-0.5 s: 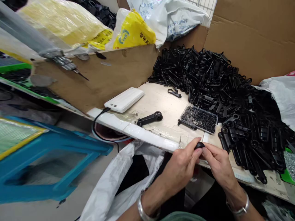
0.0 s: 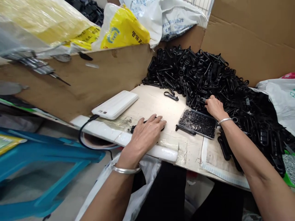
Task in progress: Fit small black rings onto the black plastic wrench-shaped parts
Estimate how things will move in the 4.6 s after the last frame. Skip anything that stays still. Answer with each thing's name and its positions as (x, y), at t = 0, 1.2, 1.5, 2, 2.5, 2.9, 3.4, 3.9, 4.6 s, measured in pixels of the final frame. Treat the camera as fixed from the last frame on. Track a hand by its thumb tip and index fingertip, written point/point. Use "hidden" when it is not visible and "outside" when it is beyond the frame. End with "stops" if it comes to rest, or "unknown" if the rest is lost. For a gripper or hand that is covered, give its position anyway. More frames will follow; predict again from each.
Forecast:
black plastic wrench-shaped part: (204, 101) (198, 132) (193, 138) (197, 144) (206, 156) (200, 155) (197, 151) (204, 155) (205, 158)
small black ring: hidden hidden hidden (217, 136) (215, 151) (214, 158) (218, 161) (221, 163) (210, 151)
left hand: (159, 125)/(165, 125) (201, 136)/(203, 135) (200, 139)/(198, 131) (203, 143)/(200, 131) (215, 164)/(210, 151) (206, 162)/(205, 145) (200, 155)/(199, 142) (209, 160)/(205, 145) (208, 163)/(211, 146)
right hand: (206, 106)/(204, 104) (205, 108)/(202, 108) (203, 110)/(203, 110) (216, 139)/(218, 133) (215, 152)/(214, 146) (215, 154)/(210, 149) (213, 169)/(204, 158) (218, 165)/(213, 155) (209, 154)/(210, 148)

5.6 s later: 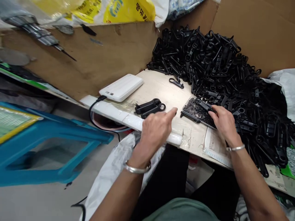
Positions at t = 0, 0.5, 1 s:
black plastic wrench-shaped part: (204, 106) (203, 108) (189, 124)
left hand: (171, 116)/(176, 111) (183, 106)/(181, 103) (198, 121)/(195, 115)
right hand: (210, 112)/(209, 106) (205, 115)/(204, 110) (233, 100)/(228, 99)

